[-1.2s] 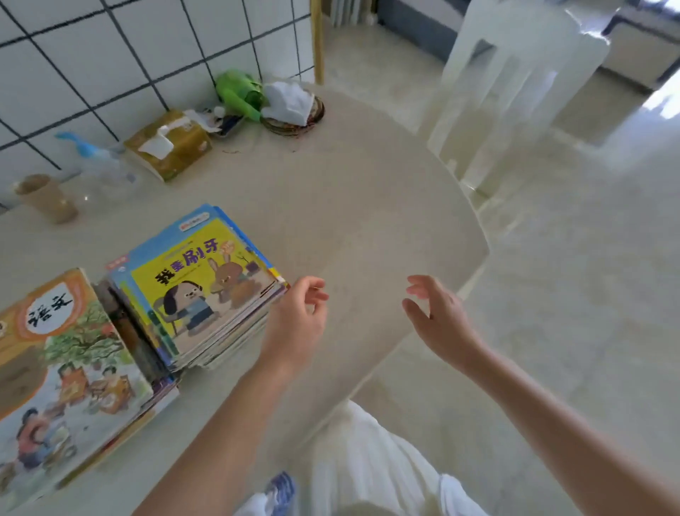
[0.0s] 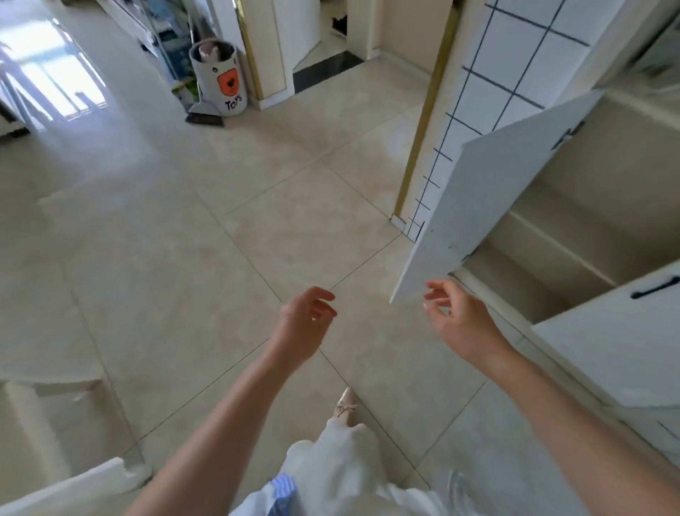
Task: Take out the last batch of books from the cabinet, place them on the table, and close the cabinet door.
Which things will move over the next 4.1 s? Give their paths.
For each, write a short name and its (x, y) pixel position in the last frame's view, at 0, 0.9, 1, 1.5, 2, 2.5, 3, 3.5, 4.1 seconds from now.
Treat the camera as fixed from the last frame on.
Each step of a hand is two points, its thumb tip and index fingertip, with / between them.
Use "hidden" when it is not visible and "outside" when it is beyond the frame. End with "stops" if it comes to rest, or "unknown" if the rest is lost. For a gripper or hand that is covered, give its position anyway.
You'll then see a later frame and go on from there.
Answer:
white cabinet door with black handle: (491, 191) (491, 191) (494, 187) (501, 190) (508, 205) (534, 218) (558, 223) (559, 219) (556, 208)
left hand: (324, 316)/(336, 303) (463, 135)/(469, 135) (476, 133)/(481, 131) (508, 130)/(531, 120) (530, 148)/(539, 155) (635, 190)/(620, 190) outside outside outside
right hand: (425, 302)/(424, 285) (473, 160)/(485, 166) (467, 149)/(487, 163) (466, 141)/(482, 152) (502, 165)/(515, 168) (631, 221)/(620, 228) outside outside outside

